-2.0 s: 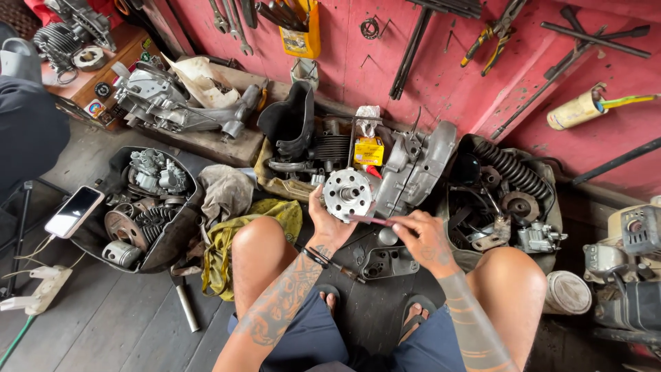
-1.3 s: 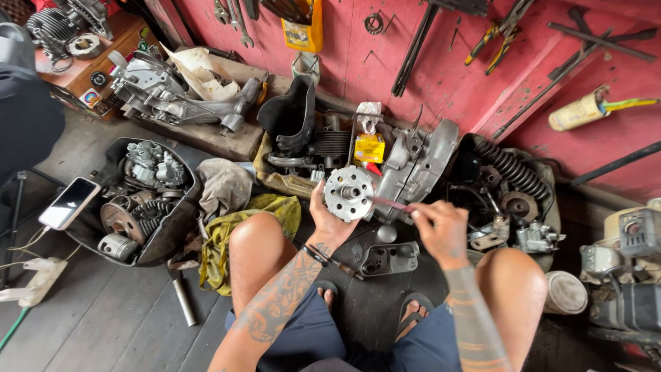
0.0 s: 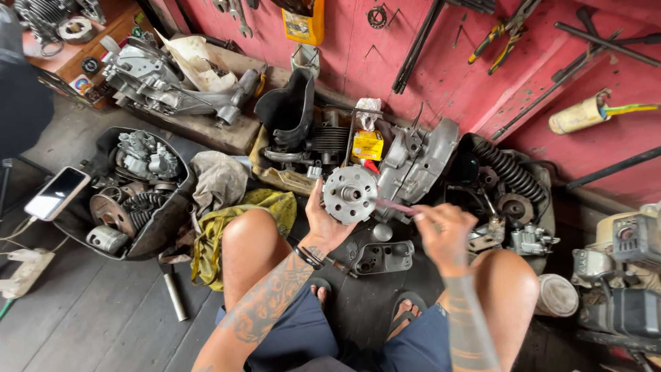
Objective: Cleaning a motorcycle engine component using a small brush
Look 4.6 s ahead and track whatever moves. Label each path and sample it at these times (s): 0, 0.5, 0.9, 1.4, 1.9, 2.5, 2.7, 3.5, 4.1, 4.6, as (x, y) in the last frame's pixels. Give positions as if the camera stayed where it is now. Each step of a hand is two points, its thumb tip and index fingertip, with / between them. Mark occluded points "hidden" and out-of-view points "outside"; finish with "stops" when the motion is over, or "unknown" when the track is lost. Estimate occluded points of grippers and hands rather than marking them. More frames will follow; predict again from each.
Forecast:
perforated metal disc with shaft: (350, 194) (359, 191) (360, 192) (370, 197) (370, 199) (367, 199) (369, 200) (368, 202) (374, 204) (380, 203)
small red-handled brush: (403, 209) (408, 205) (400, 214) (421, 200) (406, 212) (415, 204) (398, 216) (396, 219) (400, 222) (426, 207)
left hand: (321, 175)/(349, 172) (326, 178)/(357, 176) (323, 177)/(357, 176) (326, 179)/(373, 179) (326, 175)/(378, 180) (326, 177)/(376, 180) (327, 178)/(378, 181) (332, 179)/(376, 183) (357, 193)/(373, 194) (359, 196)/(377, 201)
right hand: (419, 216)/(415, 210) (422, 215)/(419, 207) (416, 218)/(413, 212) (434, 213)/(430, 205) (428, 213)/(422, 205) (435, 212)/(431, 203) (424, 215)/(420, 207) (417, 220)/(413, 213) (427, 219)/(421, 215) (439, 216)/(434, 211)

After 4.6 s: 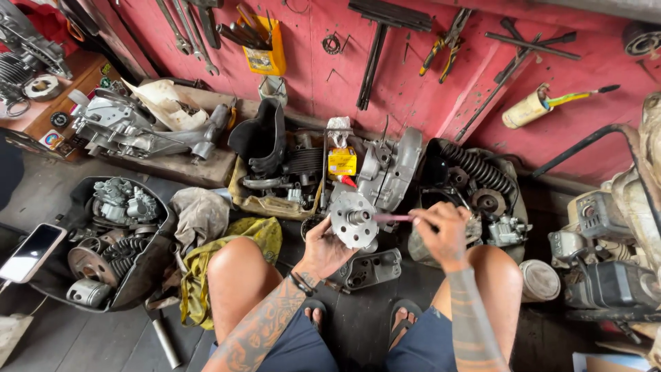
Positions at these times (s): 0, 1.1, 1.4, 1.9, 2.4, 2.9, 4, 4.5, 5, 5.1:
perforated metal disc with shaft: (354, 219) (346, 217) (347, 218) (349, 218) (344, 212) (337, 210) (342, 210) (344, 215) (335, 210) (332, 209)
small red-handled brush: (399, 217) (377, 230) (380, 227) (372, 234) (381, 219) (357, 225) stops
left hand: (333, 215)/(351, 218) (325, 211)/(345, 209) (325, 211)/(346, 209) (325, 210)/(346, 208) (322, 210)/(342, 209) (316, 210)/(336, 203) (336, 220)/(349, 203) (344, 222)/(357, 210) (322, 213)/(338, 199) (317, 211)/(332, 197)
right hand: (411, 224)/(406, 220) (401, 227)/(395, 221) (402, 226)/(396, 220) (394, 227)/(387, 221) (397, 225)/(393, 220) (373, 235)/(367, 232) (371, 236)/(363, 243) (363, 239)/(355, 250) (367, 239)/(363, 250) (366, 240)/(360, 245)

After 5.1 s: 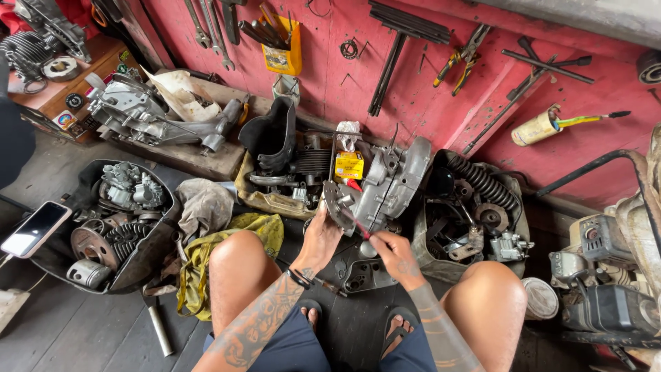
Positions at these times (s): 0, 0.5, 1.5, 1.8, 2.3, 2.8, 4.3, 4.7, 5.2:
perforated metal disc with shaft: (340, 206) (344, 210) (355, 212) (356, 215) (357, 212) (355, 214) (374, 236) stops
small red-handled brush: (359, 226) (379, 223) (372, 234) (379, 234) (401, 217) (387, 225) (392, 223) (395, 212) (395, 216)
left hand: (325, 206)/(340, 194) (324, 203)/(346, 202) (332, 207)/(353, 210) (333, 209)/(352, 211) (333, 206)/(355, 208) (332, 204)/(355, 207) (359, 220)/(376, 226) (353, 222)/(368, 227) (355, 220)/(371, 229)
right hand: (371, 239)/(365, 244) (390, 232)/(386, 229) (392, 236)/(390, 232) (399, 233)/(396, 230) (412, 227)/(410, 223) (407, 227)/(405, 224) (405, 221)/(399, 218) stops

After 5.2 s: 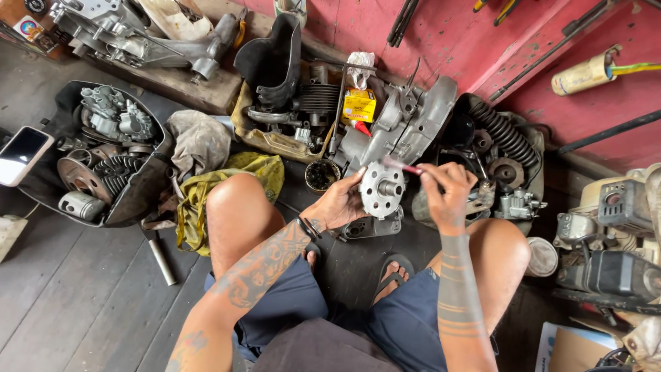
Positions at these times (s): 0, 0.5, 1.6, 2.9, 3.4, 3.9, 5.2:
perforated metal disc with shaft: (382, 189) (376, 175) (360, 158) (363, 160) (360, 152) (355, 146) (357, 154)
small red-handled brush: (408, 168) (406, 168) (421, 168) (396, 176) (391, 170) (393, 168) (387, 172)
left hand: (363, 170)/(379, 181) (352, 160)/(373, 171) (332, 152)/(359, 152) (344, 157)/(366, 154) (346, 159)/(368, 150) (340, 157)/(361, 144) (343, 162)/(365, 152)
right hand: (420, 176)/(415, 170) (415, 174)/(421, 173) (428, 179)/(434, 175) (411, 181)/(418, 179) (400, 178)/(406, 176) (402, 178)/(407, 180) (396, 178)/(403, 177)

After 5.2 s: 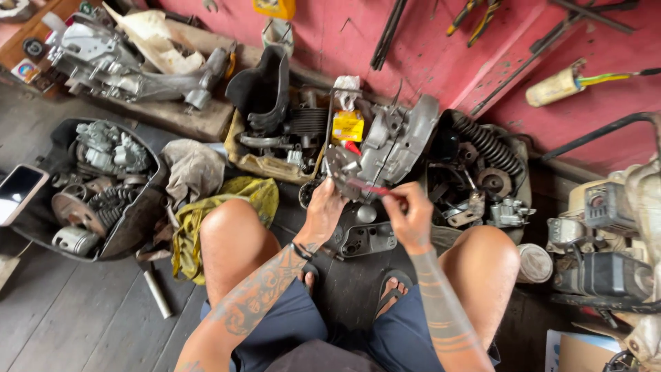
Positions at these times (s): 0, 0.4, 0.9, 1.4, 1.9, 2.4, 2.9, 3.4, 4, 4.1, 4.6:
perforated metal disc with shaft: (345, 175) (353, 179) (355, 179) (351, 175) (355, 180) (357, 186) (362, 194) stops
small red-handled brush: (376, 190) (376, 190) (382, 188) (400, 178) (385, 181) (386, 184) (390, 188) stops
left hand: (332, 183)/(353, 172) (329, 173)/(357, 169) (332, 174)/(359, 173) (325, 169)/(353, 168) (331, 171)/(358, 173) (335, 173)/(355, 179) (341, 178)/(359, 185) stops
right hand: (385, 195)/(391, 194) (389, 194)/(395, 192) (395, 195)/(401, 194) (409, 186)/(412, 183) (391, 194)/(388, 196) (403, 189)/(397, 195) (404, 192)/(401, 194) stops

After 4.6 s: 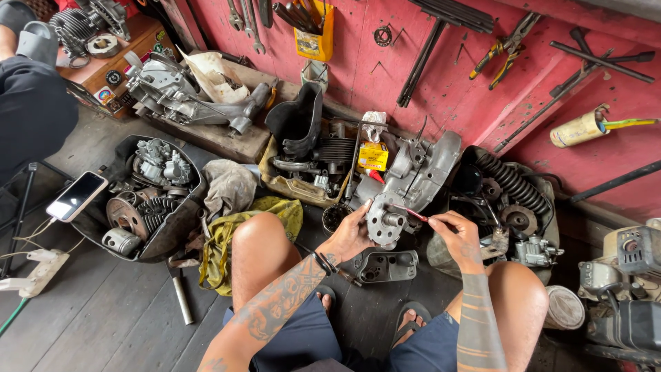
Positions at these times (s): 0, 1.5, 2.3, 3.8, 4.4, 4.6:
perforated metal disc with shaft: (386, 221) (386, 216) (376, 207) stops
small red-handled brush: (415, 215) (413, 218) (413, 208) (419, 204) (421, 205) (426, 201)
left hand: (373, 200)/(384, 208) (370, 194)/(386, 211) (355, 191)/(381, 196) stops
right hand: (431, 220)/(427, 223) (427, 224)/(429, 219) (427, 217)/(427, 213) (428, 213)/(430, 210) (429, 213)/(434, 210) (433, 210)/(438, 209)

